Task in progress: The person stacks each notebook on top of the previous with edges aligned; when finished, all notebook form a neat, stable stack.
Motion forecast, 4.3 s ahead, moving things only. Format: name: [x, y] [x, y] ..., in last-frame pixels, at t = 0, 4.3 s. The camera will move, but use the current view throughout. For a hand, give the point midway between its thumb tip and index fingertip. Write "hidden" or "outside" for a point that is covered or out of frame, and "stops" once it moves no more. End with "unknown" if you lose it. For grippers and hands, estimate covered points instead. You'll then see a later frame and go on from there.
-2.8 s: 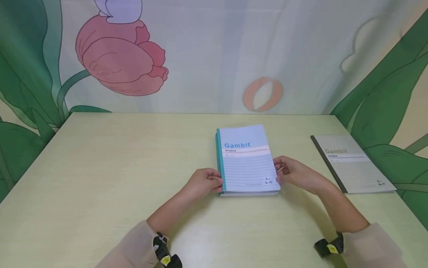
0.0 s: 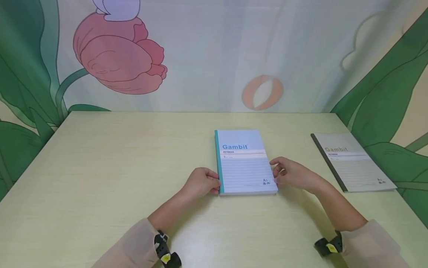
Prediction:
left hand: [219, 176] [320, 183]
right hand: [268, 169] [364, 178]

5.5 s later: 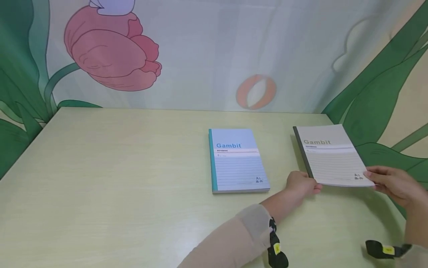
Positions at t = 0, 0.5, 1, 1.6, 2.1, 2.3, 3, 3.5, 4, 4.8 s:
beige notebook with dark spine: [330, 154] [329, 151] [324, 147] [319, 147] [312, 145] [310, 145] [296, 146] [290, 146] [283, 145] [272, 144]
left hand: [308, 177] [306, 175] [299, 172] [295, 176] [287, 176] [284, 176] [272, 177] [267, 178] [262, 178] [253, 177]

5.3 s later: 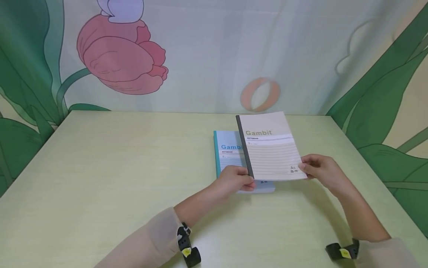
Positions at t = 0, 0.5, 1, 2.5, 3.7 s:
beige notebook with dark spine: [270, 146] [263, 146] [257, 148] [249, 155] [245, 158]
left hand: [251, 177] [244, 177] [238, 177] [228, 182] [219, 178]
right hand: [292, 161] [285, 161] [279, 162] [270, 166] [266, 171]

